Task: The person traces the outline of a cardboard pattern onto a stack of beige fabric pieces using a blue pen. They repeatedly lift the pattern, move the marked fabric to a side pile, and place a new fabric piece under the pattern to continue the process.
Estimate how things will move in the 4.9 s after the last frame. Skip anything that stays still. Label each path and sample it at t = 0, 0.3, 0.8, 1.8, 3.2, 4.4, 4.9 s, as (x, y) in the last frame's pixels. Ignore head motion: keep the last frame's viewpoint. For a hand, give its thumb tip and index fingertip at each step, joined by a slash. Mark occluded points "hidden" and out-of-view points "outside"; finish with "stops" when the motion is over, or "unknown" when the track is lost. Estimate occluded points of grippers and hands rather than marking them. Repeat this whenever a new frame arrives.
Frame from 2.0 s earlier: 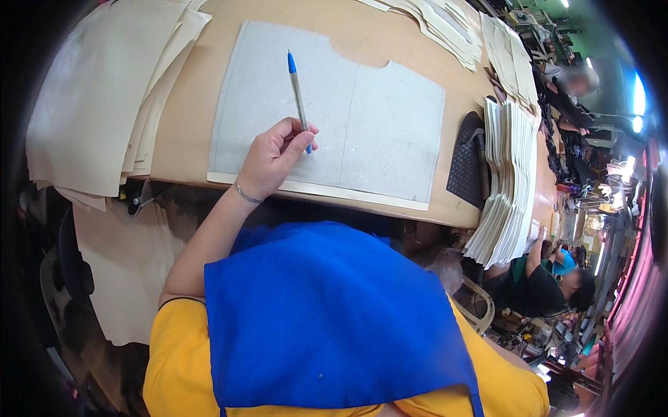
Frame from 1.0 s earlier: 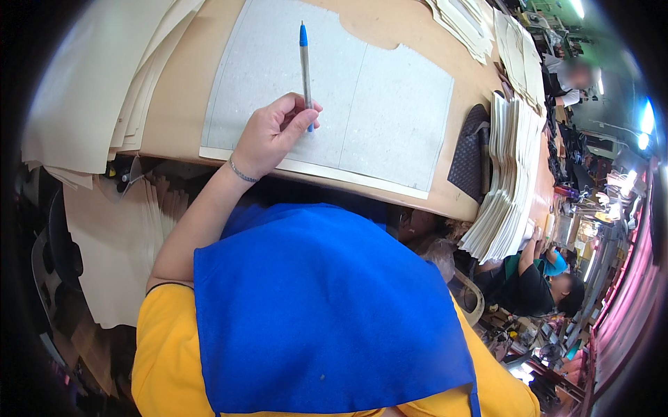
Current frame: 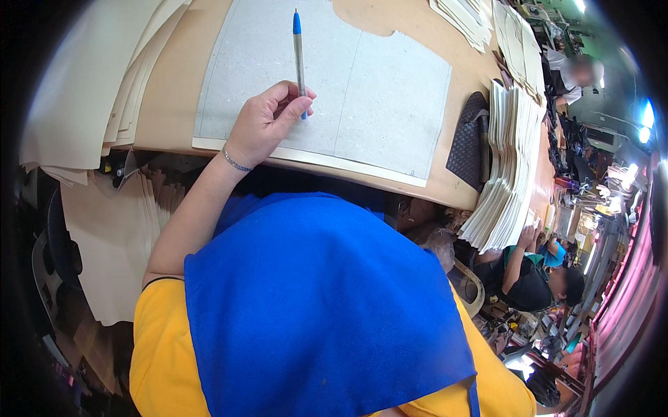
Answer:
blue ballpoint pen: (300, 64) (300, 64) (297, 65) (301, 66) (436, 149) (443, 106) (437, 109)
left hand: (306, 101)/(310, 100) (306, 101)/(310, 100) (303, 102)/(307, 98) (305, 103)/(309, 100) (296, 99)/(294, 75) (243, 73)/(242, 39) (280, 20)/outside

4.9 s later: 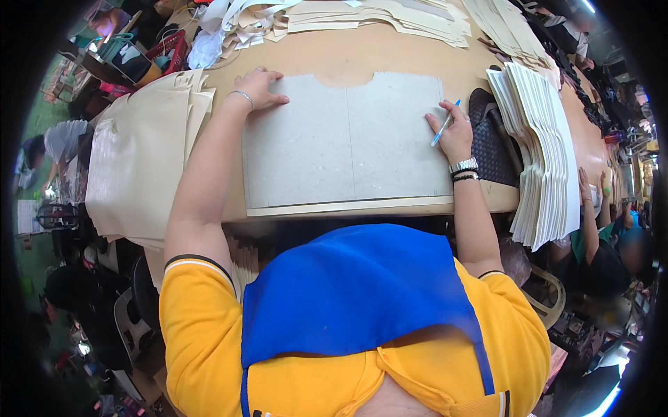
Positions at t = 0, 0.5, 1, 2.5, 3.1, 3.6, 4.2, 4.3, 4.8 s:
blue ballpoint pen: (446, 123) (463, 131) (304, 188) (398, 203) (443, 204) (470, 211) (468, 207) (473, 201) (463, 178)
left hand: (285, 101)/(278, 78) (290, 126)/(281, 84) (286, 146)/(274, 93) (281, 145)/(270, 89) (281, 144)/(274, 89) (269, 142)/(270, 84) (271, 143)/(270, 85) (275, 142)/(267, 87) (378, 284)/(407, 236)
right hand: (428, 117)/(441, 105) (453, 103)/(458, 95) (282, 206)/(282, 202) (372, 201)/(372, 201) (417, 200)/(417, 199) (446, 201)/(448, 201) (445, 200)/(446, 198) (448, 195)/(448, 191) (444, 170)/(455, 155)

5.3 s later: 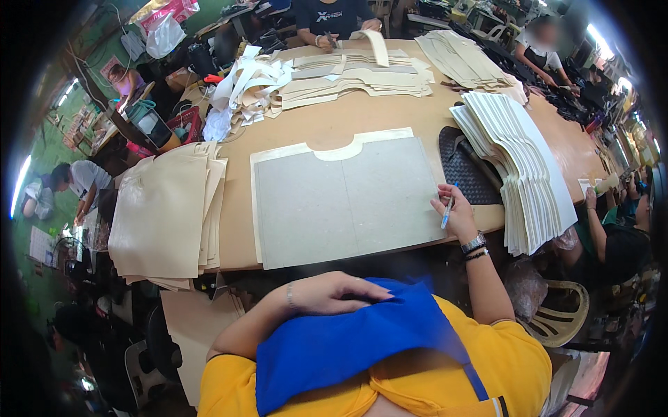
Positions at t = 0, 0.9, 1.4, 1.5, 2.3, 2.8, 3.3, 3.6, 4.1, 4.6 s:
blue ballpoint pen: (449, 208) (476, 192) (496, 199) (497, 199) (493, 194) (500, 193) (491, 197) (485, 193) hidden hidden
grey cardboard pattern: (347, 204) (361, 178) (428, 138) (431, 138) (418, 146) (446, 148) (462, 181) (452, 203) (448, 213) (431, 213)
beige fabric piece: (338, 153) (289, 251) (331, 215) (332, 213) (204, 368) (211, 341) (218, 301) stops
left hand: (367, 310)/(390, 297) (249, 212)/(241, 204) (277, 195)/(253, 177) (269, 191)/(258, 175) (183, 414)/outside (217, 342)/(208, 368) (298, 288)/(293, 261) (399, 321)/(409, 306) (439, 333)/(447, 311) (446, 315)/(453, 308)
right hand: (431, 202)/(439, 188) (452, 169)/(449, 162) (488, 181)/(487, 180) (491, 181)/(488, 180) (482, 180)/(481, 180) (487, 180)/(487, 179) (480, 180)/(479, 176) (477, 180)/(477, 176) (472, 179)/(473, 173) (470, 179)/(471, 175)

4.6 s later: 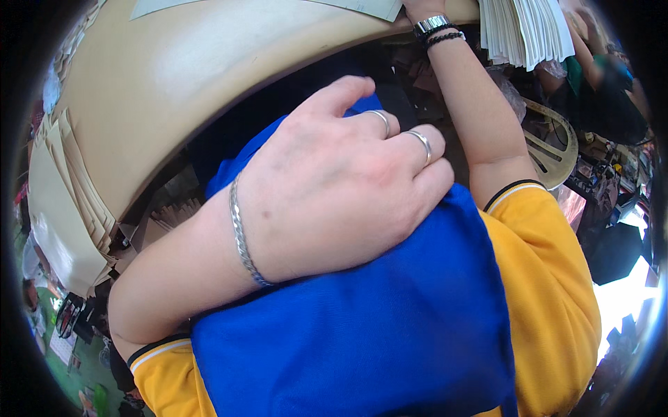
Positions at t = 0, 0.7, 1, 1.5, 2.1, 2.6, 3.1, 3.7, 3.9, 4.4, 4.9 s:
grey cardboard pattern: (350, 5) outside outside outside outside outside outside hidden outside (218, 45) (216, 40)
beige fabric piece: (57, 219) (57, 219) (57, 219) (57, 219) (57, 219) (56, 231) (59, 199) (128, 31) outside stops
left hand: (407, 186)/(419, 172) (247, 254)/(240, 226) (258, 203)/(261, 191) (198, 327)/(154, 265) (134, 270)/(130, 272) (79, 217)/(76, 217) (98, 142)/(99, 124) unknown

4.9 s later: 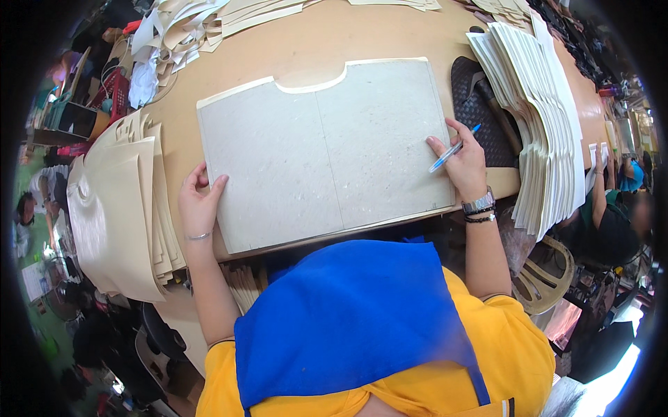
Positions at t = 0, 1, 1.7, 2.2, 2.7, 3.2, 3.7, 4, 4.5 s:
blue ballpoint pen: (455, 148) (454, 146) (452, 144) (448, 133) (438, 125) (438, 76) (308, 56) (306, 63) (305, 61)
left hand: (224, 178)/(206, 165) (225, 178)/(206, 165) (224, 178)/(205, 166) (225, 176)/(205, 166) (241, 166)/(228, 122) (262, 165)/(245, 99) (262, 165)/(246, 98) (263, 168)/(244, 102) (259, 166)/(241, 104)
right hand: (430, 141)/(449, 121) (429, 140)/(446, 121) (428, 140)/(443, 122) (428, 139)/(448, 126) (427, 135)/(449, 123) (415, 83)/(429, 91) (279, 64)/(282, 61) (281, 71)/(287, 70) (281, 70)/(286, 68)

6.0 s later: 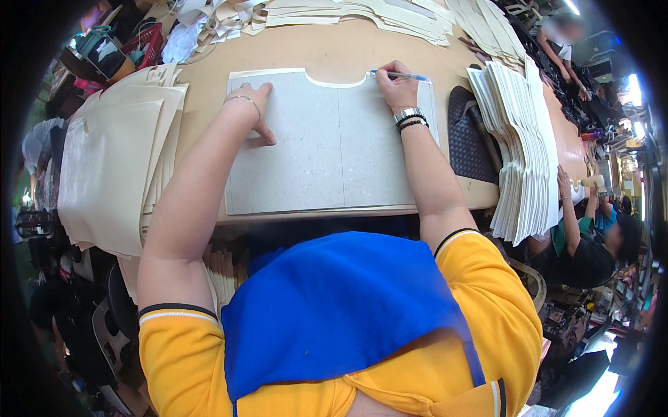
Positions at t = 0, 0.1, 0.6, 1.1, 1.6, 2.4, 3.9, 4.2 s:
blue ballpoint pen: (398, 75) (406, 73) (436, 116) (436, 116) (435, 116) (435, 116) (288, 195) (287, 196)
grey cardboard pattern: (338, 144) (338, 144) (336, 144) (334, 142) (335, 140) (334, 140) (327, 151) (327, 151)
left hand: (269, 146)/(265, 86) (269, 145)/(267, 85) (263, 132)/(243, 100) (265, 132)/(242, 100) (265, 129)/(240, 97) (264, 129)/(240, 96) (274, 149)/(255, 94) (275, 149)/(256, 95)
right hand: (379, 70)/(380, 71) (388, 65)/(387, 64) (415, 110)/(431, 100) (414, 109)/(429, 101) (413, 109)/(429, 101) (413, 109)/(429, 100) (265, 205)/(264, 201) (265, 207)/(265, 203)

